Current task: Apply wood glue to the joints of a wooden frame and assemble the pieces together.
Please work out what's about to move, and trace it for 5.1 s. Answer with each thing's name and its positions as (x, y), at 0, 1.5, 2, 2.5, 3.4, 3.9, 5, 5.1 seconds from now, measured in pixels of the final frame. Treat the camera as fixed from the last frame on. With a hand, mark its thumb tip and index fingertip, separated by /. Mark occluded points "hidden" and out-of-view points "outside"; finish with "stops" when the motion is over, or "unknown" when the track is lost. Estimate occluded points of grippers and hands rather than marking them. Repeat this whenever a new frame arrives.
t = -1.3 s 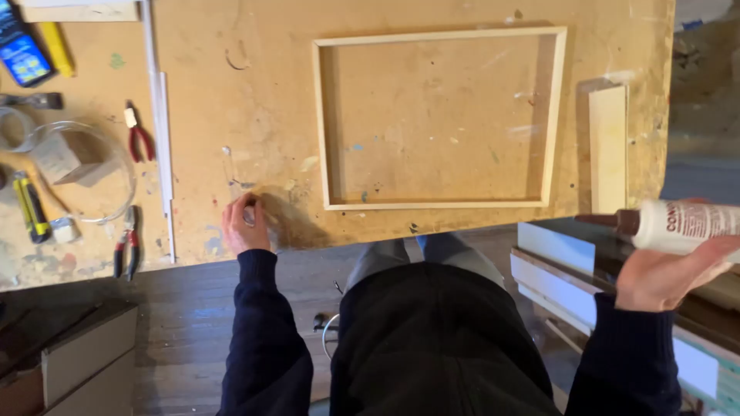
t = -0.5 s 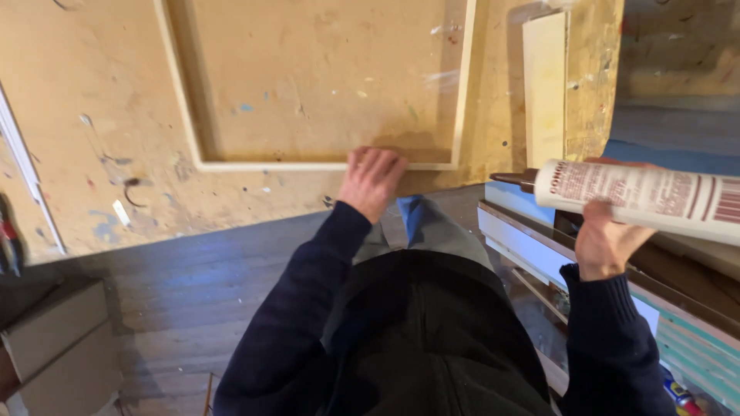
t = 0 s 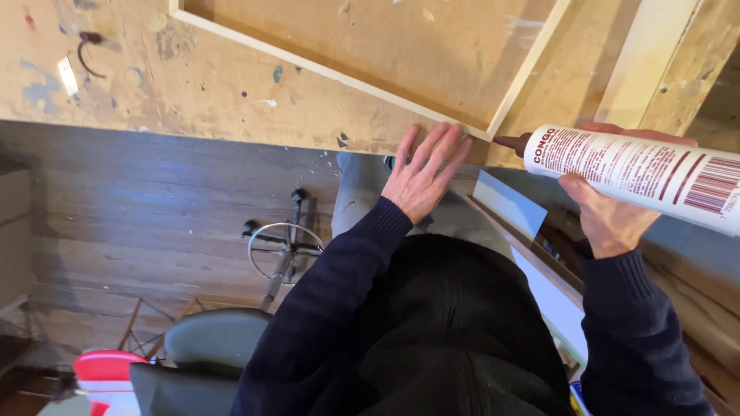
rectangular wooden frame: (376, 29) (416, 36) (412, 35) (412, 33) (351, 6) outside outside outside
white glue bottle with brown nozzle: (636, 172) (620, 157) (603, 154) (604, 150) (646, 203) (701, 198) outside outside
left hand: (444, 171)/(465, 137) (448, 171)/(466, 131) (447, 168)/(466, 129) (446, 166)/(467, 127) (460, 163)/(475, 124) (473, 201)/(481, 150) (551, 26)/outside (549, 28)/outside
right hand: (564, 172)/(645, 132) (550, 161)/(638, 115) (529, 153)/(592, 113) (532, 148)/(587, 117) (588, 201)/(651, 173) (646, 190)/(686, 167) outside outside

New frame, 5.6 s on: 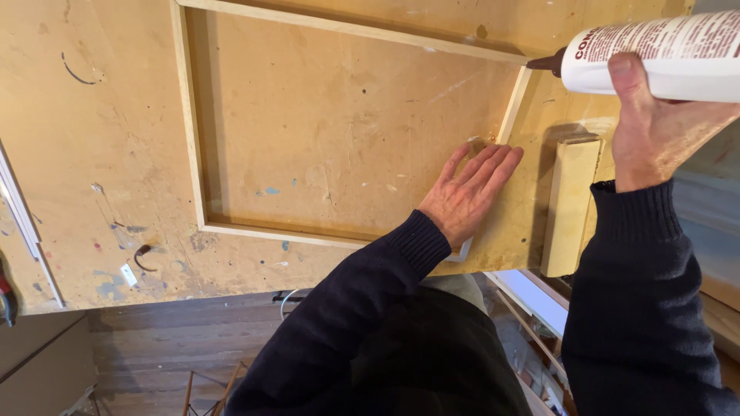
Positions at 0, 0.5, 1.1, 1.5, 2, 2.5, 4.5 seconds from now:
rectangular wooden frame: (347, 134) (347, 131) (349, 131) (348, 129) (358, 162) (342, 145) (288, 162)
white glue bottle with brown nozzle: (664, 58) (666, 58) (673, 49) outside outside outside hidden
left hand: (485, 191)/(515, 146) (485, 190)/(515, 144) (488, 192)/(514, 146) (465, 213)/(472, 153) (335, 264)/(317, 254) (344, 258)/(323, 245) (331, 259)/(300, 243)
right hand: (621, 80)/(713, 49) (620, 95)/(718, 60) (630, 89)/(734, 50) (679, 5)/outside (237, 23)/outside outside unknown

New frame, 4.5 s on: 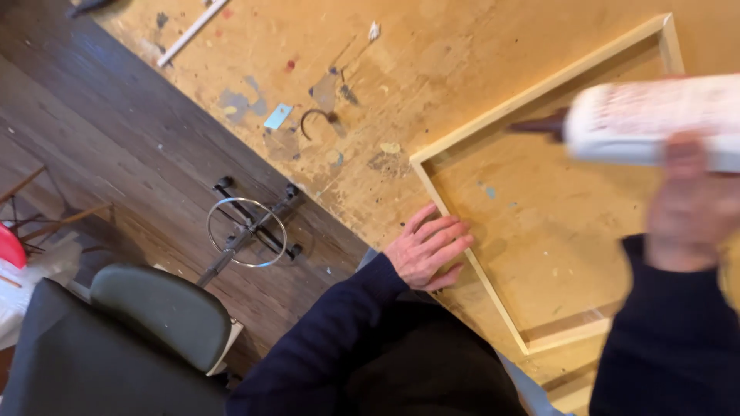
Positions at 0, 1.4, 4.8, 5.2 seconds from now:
rectangular wooden frame: (567, 191) (573, 203) (612, 185) (612, 185)
left hand: (458, 262)/(471, 234) (453, 248)/(462, 217) (427, 279)/(462, 265) (395, 218)/(427, 246)

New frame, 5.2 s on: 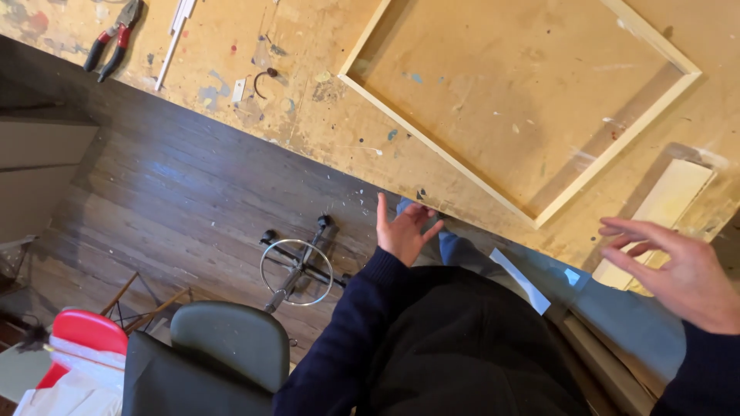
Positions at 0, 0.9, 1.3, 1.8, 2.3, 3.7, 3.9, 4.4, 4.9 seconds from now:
rectangular wooden frame: (518, 69) (518, 69) (518, 69) (516, 56) (480, 35) (470, 95) (469, 95) (486, 72) (495, 79)
left hand: (381, 199)/(420, 209) (368, 205)/(391, 200) (443, 217)/(438, 194) (444, 142)/(400, 112) (395, 46)/outside (437, 200)/(457, 165) (437, 201)/(456, 165) (540, 164)/(554, 115) (495, 148)/(513, 111)
right hand: (610, 252)/(608, 218) (608, 276)/(613, 249) (626, 209)/(655, 177) (664, 72)/(739, 8) (559, 171)/(597, 127) (477, 231)/(488, 187) (477, 234)/(487, 192) (519, 271)/(538, 237) (516, 280)/(524, 243)

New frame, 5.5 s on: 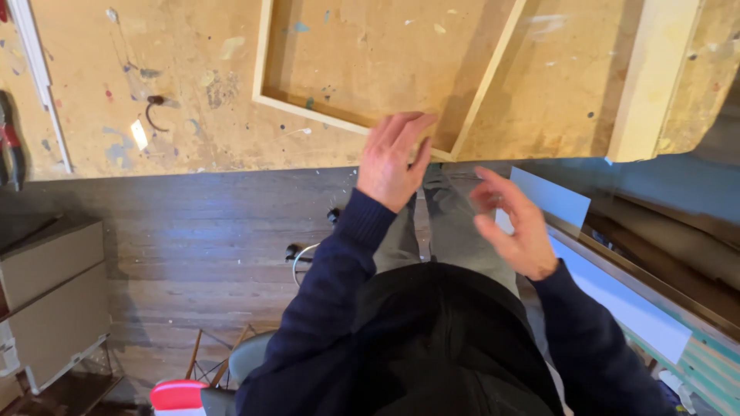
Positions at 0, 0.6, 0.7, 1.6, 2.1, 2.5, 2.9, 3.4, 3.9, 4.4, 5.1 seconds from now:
rectangular wooden frame: (382, 58) (377, 64) (377, 67) (376, 63) (386, 41) outside (366, 29) (347, 65) (349, 66) (346, 63) (352, 55)
left hand: (427, 145)/(427, 121) (407, 170)/(416, 143) (407, 169)/(416, 141) (405, 170)/(414, 137) (432, 148)/(433, 115) (508, 45)/(513, 3) (356, 146)/(369, 126) (383, 156)/(393, 123) (405, 164)/(424, 131) (413, 168)/(428, 135) (439, 188)/(456, 157)
right hand: (481, 220)/(479, 174) (460, 194)/(458, 144) (461, 195)/(457, 145) (466, 183)/(450, 144) (494, 216)/(490, 187) (522, 241)/(528, 203) (535, 189)/(545, 149) (491, 188)/(485, 145) (487, 185)/(480, 144) (501, 200)/(500, 166) (501, 206)/(502, 170)

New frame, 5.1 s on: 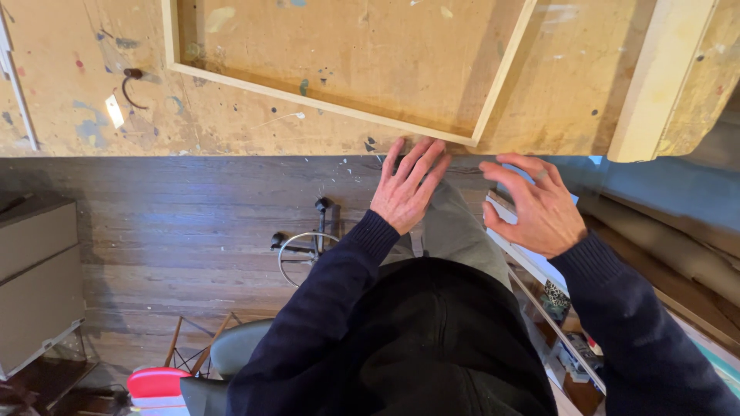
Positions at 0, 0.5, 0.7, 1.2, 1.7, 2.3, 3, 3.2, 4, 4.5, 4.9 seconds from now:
rectangular wooden frame: (341, 46) (343, 0) outside (358, 40) (341, 61) (340, 65) outside outside outside outside outside
left hand: (428, 186)/(446, 155) (511, 62)/outside (499, 84)/(522, 7) (372, 152)/(388, 113) (406, 164)/(421, 129) (408, 165)/(422, 128) (423, 187)/(417, 169) (430, 181)/(423, 166) (409, 118)/(412, 83) (430, 46)/(447, 34) (436, 39)/(445, 32)
right hand: (489, 206)/(490, 171) (527, 215)/(550, 175) (546, 205)/(570, 165) (535, 196)/(541, 142) (471, 181)/(469, 118) (495, 187)/(492, 134) (512, 219)/(548, 152) (512, 217)/(543, 151) (598, 212)/(585, 135) (606, 210)/(599, 142) (609, 205)/(618, 141)

